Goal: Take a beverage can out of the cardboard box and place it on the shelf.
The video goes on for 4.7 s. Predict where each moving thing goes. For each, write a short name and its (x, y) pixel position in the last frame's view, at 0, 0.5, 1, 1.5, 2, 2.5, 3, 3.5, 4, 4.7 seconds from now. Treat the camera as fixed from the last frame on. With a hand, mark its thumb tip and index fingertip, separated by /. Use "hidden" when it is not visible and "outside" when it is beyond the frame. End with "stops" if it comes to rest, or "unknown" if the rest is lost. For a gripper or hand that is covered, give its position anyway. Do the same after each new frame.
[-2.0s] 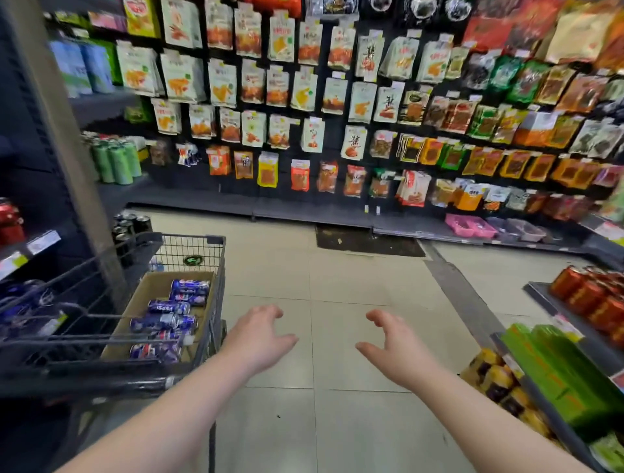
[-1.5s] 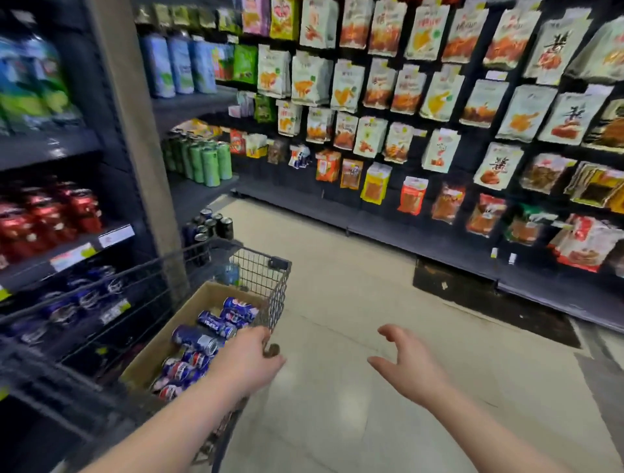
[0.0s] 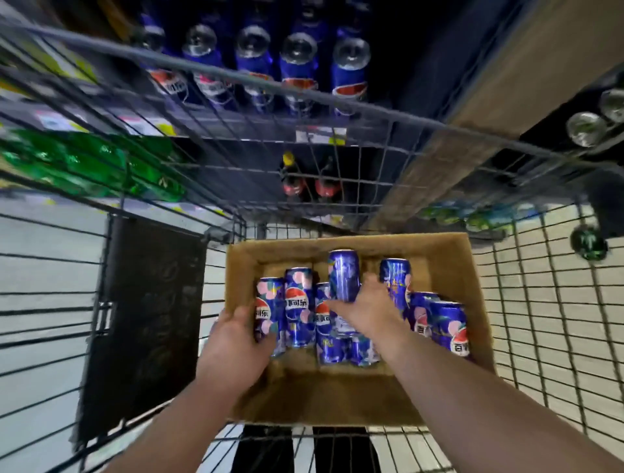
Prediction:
blue peach Pepsi can: (344, 290) (361, 293) (376, 324) (374, 328) (397, 325) hidden hidden hidden hidden hidden
blue peach Pepsi can: (299, 306) (299, 306) (303, 341) (307, 339) (273, 342) hidden hidden hidden hidden hidden
left hand: (277, 325)/(258, 308) (300, 298)/(274, 268) (311, 326)/(300, 296) (325, 335)/(312, 313) (291, 296)/(272, 280) unknown
right hand: (324, 300)/(364, 277) (339, 303)/(359, 285) (353, 335)/(371, 309) (351, 338)/(369, 308) (364, 330)/(391, 309) unknown

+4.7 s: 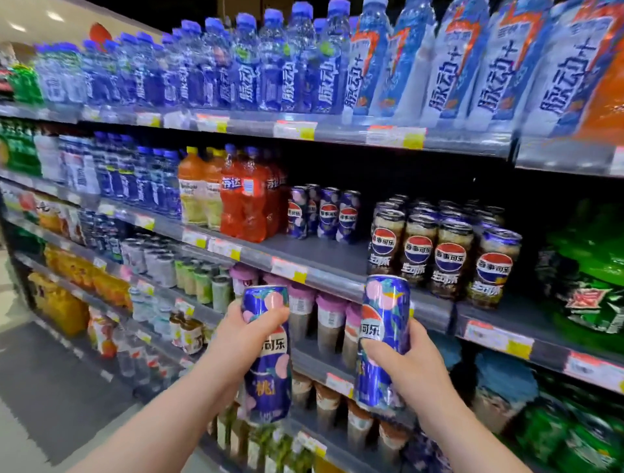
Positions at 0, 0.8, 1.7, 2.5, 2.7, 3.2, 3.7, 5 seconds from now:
blue peach Pepsi can: (383, 342) (315, 206) (306, 207) (306, 206) (306, 206) (306, 206) (306, 206) hidden
blue peach Pepsi can: (266, 352) (257, 233) (271, 217) (325, 224) (338, 224) (347, 226) (344, 225) hidden
left hand: (291, 308)/(277, 304) (269, 209)/(263, 204) (285, 199)/(285, 194) (334, 215)/(329, 195) (317, 213)/(316, 201) (305, 223)/(305, 215) (304, 222)/(304, 215) (399, 422)/(410, 397)
right hand: (359, 344)/(375, 325) (309, 221)/(328, 206) (306, 228)/(326, 220) (313, 243)/(333, 228) (318, 238)/(340, 226) (331, 239)/(353, 226) (329, 238)/(350, 225) outside

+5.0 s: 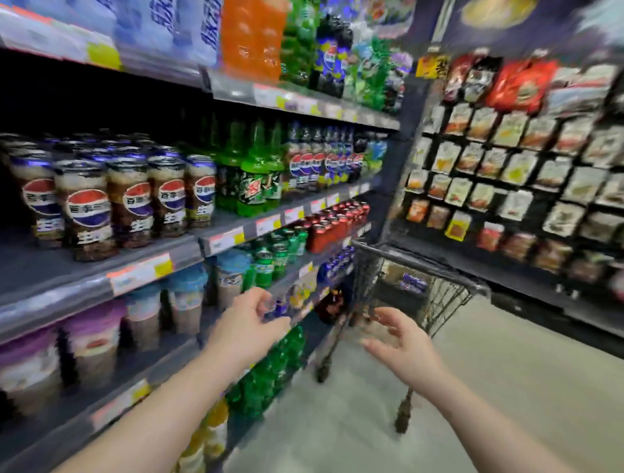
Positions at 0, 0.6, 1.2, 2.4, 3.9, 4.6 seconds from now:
blue peach Pepsi can: hidden hidden hidden (441, 265) (393, 313) (394, 318)
left hand: (291, 313)/(278, 298) (551, 345)/(529, 327) (545, 281)/(533, 274) (441, 252)/(427, 251) (403, 301)/(392, 308) (401, 304)/(395, 316)
right hand: (359, 342)/(370, 312) outside (596, 302)/(604, 294) (474, 242)/(469, 239) (409, 282)/(401, 275) (409, 283)/(400, 276)

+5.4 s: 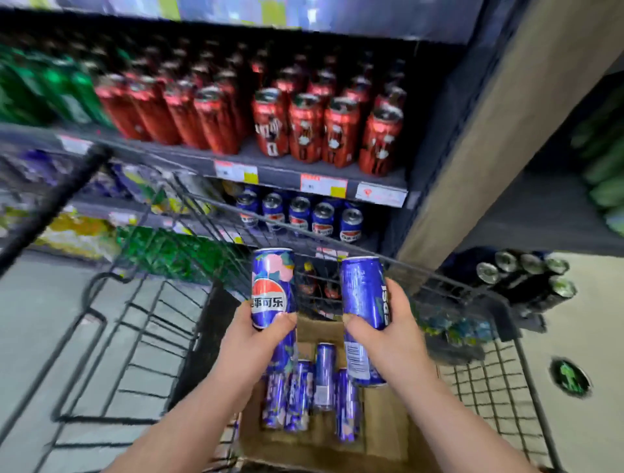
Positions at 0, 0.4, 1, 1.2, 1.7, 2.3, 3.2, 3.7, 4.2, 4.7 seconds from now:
blue peach Pepsi can: (365, 320) (128, 262) hidden hidden outside outside outside outside outside outside
blue peach Pepsi can: (274, 310) outside hidden hidden outside outside outside outside outside outside
left hand: (301, 314)/(284, 308) outside unknown
right hand: (345, 318)/(369, 278) (42, 277)/(85, 180) unknown

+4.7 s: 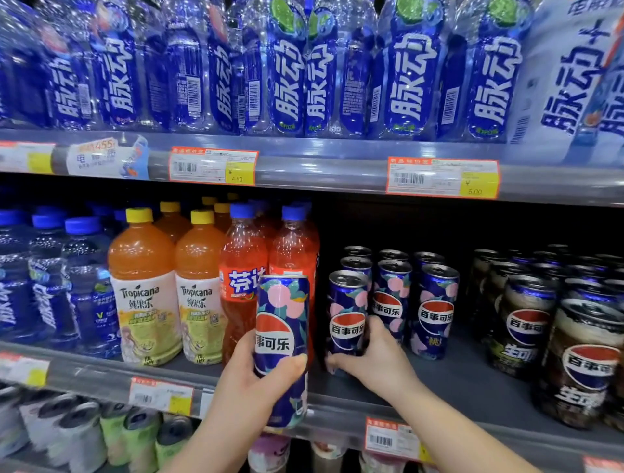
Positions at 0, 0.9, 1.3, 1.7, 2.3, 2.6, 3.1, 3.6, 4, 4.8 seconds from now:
blue peach Pepsi can: (282, 350) (423, 334) (409, 329) (395, 324) (395, 324) (393, 325) (389, 329) hidden hidden hidden
left hand: (308, 368)/(288, 330) (449, 365)/(417, 323) (389, 357)/(372, 328) (371, 364)/(350, 340) (367, 360)/(350, 334) (362, 362)/(347, 339) outside/(448, 453) unknown
right hand: (326, 360)/(351, 316) (441, 374)/(439, 352) (392, 374)/(406, 331) (382, 363)/(396, 331) (382, 363)/(393, 326) (387, 357)/(408, 319) outside unknown

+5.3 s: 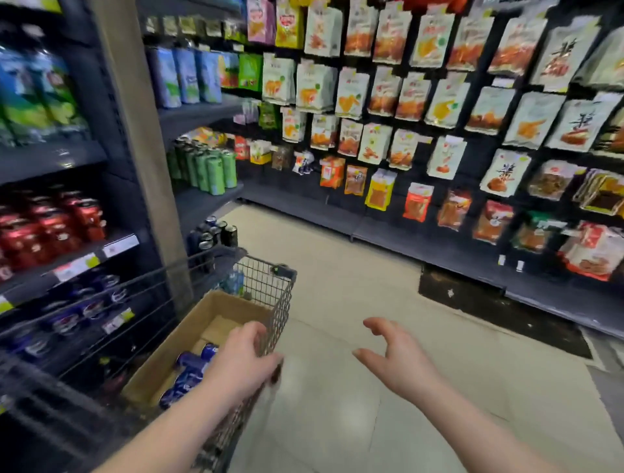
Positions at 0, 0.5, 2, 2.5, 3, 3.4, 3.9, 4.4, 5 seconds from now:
blue peach Pepsi can: (211, 353) (211, 353) (215, 351) (171, 381) (169, 387) (155, 342) (142, 286) (92, 378) hidden
blue peach Pepsi can: (194, 364) (194, 364) (194, 364) (197, 363) (203, 355) (187, 308) (192, 247) (193, 286) hidden
left hand: (284, 349)/(269, 328) (195, 304)/(177, 301) (200, 351)/(192, 362) (168, 360)/(162, 374) (166, 365)/(159, 380) (153, 320)/(148, 327) (144, 255)/(134, 269) (129, 325)/(91, 342) unknown
right hand: (354, 345)/(361, 316) (262, 280)/(262, 265) (212, 357)/(207, 348) (196, 368)/(199, 363) (198, 362)/(198, 355) (179, 314)/(180, 306) (181, 252)/(182, 239) (190, 301)/(187, 280) unknown

